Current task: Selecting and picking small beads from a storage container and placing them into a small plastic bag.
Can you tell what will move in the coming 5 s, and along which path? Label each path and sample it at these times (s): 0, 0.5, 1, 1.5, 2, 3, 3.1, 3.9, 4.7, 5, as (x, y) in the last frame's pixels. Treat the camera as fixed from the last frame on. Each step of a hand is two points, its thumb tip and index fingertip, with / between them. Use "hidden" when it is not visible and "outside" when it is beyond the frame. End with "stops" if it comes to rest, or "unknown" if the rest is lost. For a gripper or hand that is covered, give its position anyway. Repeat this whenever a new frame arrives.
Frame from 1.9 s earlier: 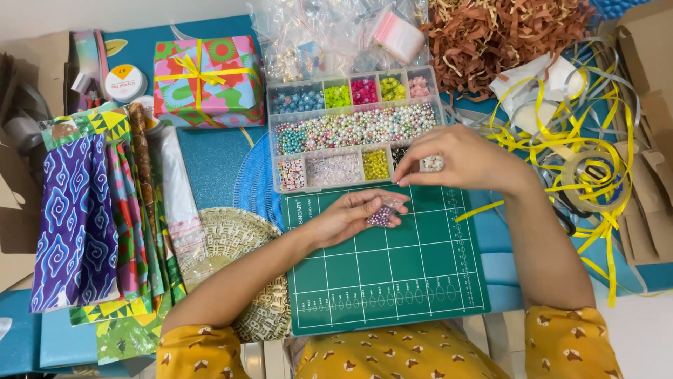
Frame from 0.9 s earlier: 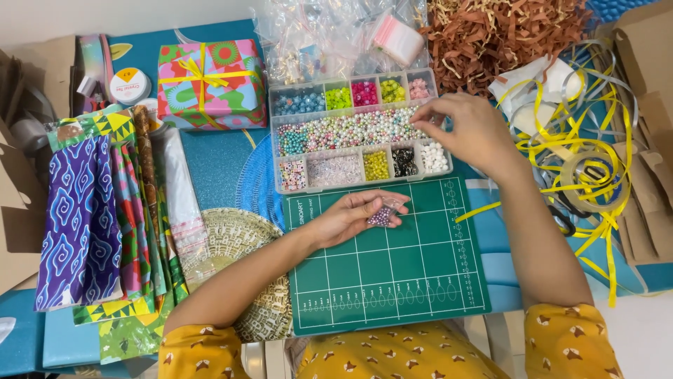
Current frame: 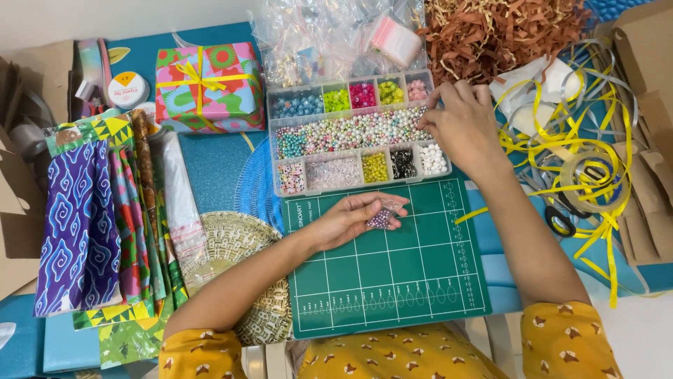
right hand: (425, 125)/(430, 123) (418, 130)/(426, 124) (421, 135)/(424, 129) (417, 127)/(422, 121) (400, 199)/(400, 194) (439, 127)/(440, 128) (437, 130)/(437, 130) (432, 134)/(431, 138) (433, 130)/(433, 131) (434, 120)/(426, 118)

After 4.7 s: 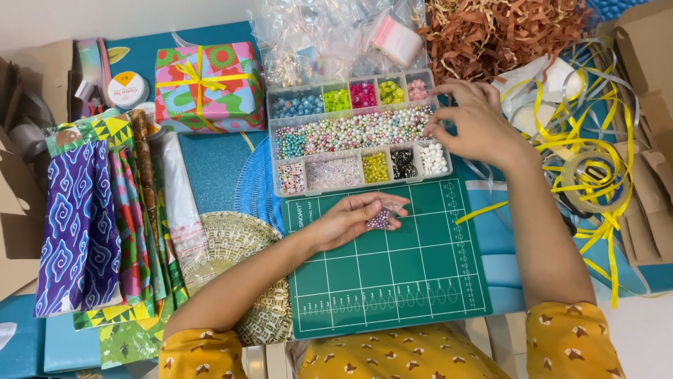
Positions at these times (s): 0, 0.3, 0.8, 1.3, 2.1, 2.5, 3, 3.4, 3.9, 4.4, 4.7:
right hand: (433, 130)/(433, 131) (435, 120)/(427, 118) (440, 112)/(428, 109) (443, 112)/(435, 119) (425, 128)/(425, 122) (425, 118)/(428, 119) (397, 196)/(402, 196) (399, 200)/(397, 197) (400, 200)/(391, 191) (415, 172)/(406, 165) (474, 116)/(465, 109)

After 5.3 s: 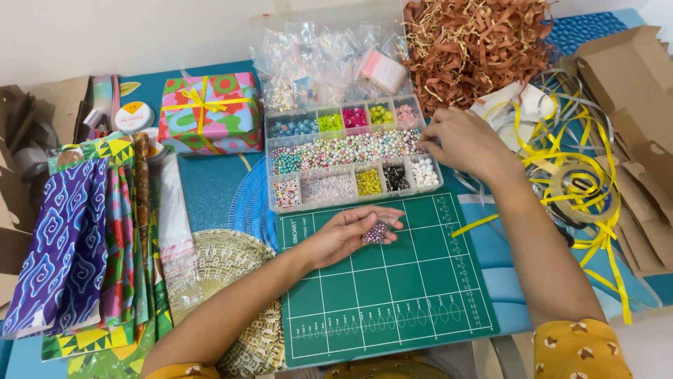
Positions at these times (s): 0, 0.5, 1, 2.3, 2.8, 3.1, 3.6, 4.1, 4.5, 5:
right hand: (425, 145)/(426, 145) (421, 147)/(422, 147) (423, 148)/(424, 148) (426, 148)/(428, 144) (390, 209)/(386, 210) (392, 211)/(391, 213) (418, 146)/(424, 152) (423, 148)/(425, 149) (427, 147)/(428, 145) (422, 149)/(425, 151)

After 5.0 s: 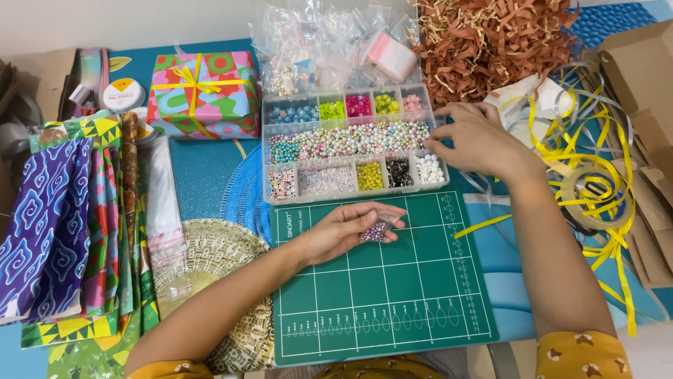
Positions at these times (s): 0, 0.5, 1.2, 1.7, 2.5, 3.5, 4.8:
right hand: (428, 143)/(430, 145) (424, 142)/(425, 144) (426, 140)/(429, 144) (430, 141)/(432, 142) (438, 147)/(432, 151) (390, 214)/(385, 206) (386, 220)/(387, 210)

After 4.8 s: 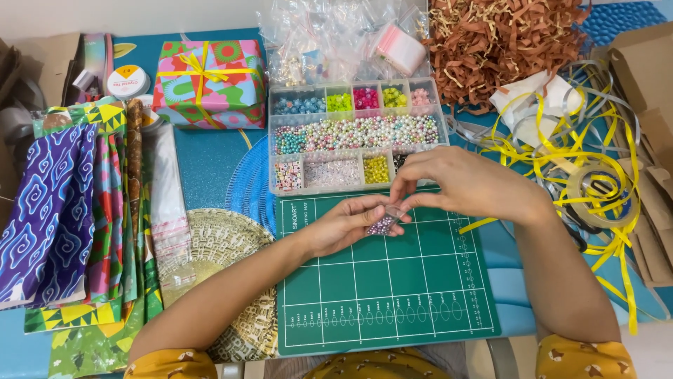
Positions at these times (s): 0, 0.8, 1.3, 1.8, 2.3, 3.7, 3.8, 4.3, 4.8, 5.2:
small clear plastic bag of purple beads: (384, 221) (381, 222) (382, 223) (381, 222) (381, 214) (393, 232) (391, 231) (389, 226) stops
right hand: (395, 213)/(396, 203) (340, 141)/(341, 132) (351, 138)/(343, 132) (342, 141)/(344, 135) (404, 177)/(394, 171) (407, 216)/(401, 215) (405, 218)/(402, 215) (446, 119)/(442, 130) (424, 114)/(435, 137) (436, 105)/(440, 125)

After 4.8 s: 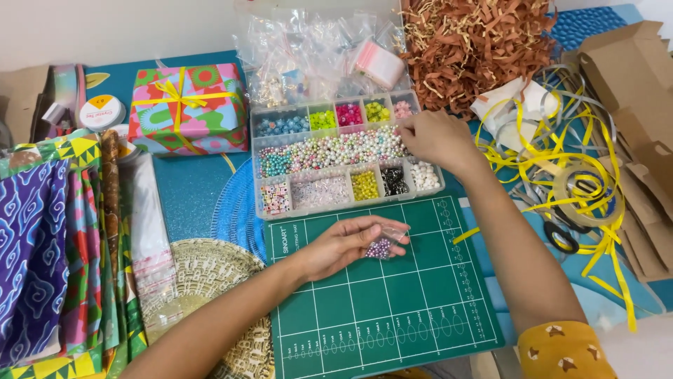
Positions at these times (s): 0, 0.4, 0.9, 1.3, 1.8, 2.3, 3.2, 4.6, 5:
right hand: (407, 129)/(419, 151) (418, 119)/(424, 138) (415, 124)/(412, 135) (412, 138)/(419, 160) (406, 129)/(409, 150) (418, 127)/(417, 129) (415, 116)/(423, 127) (400, 207)/(395, 210) (388, 223)/(385, 218)

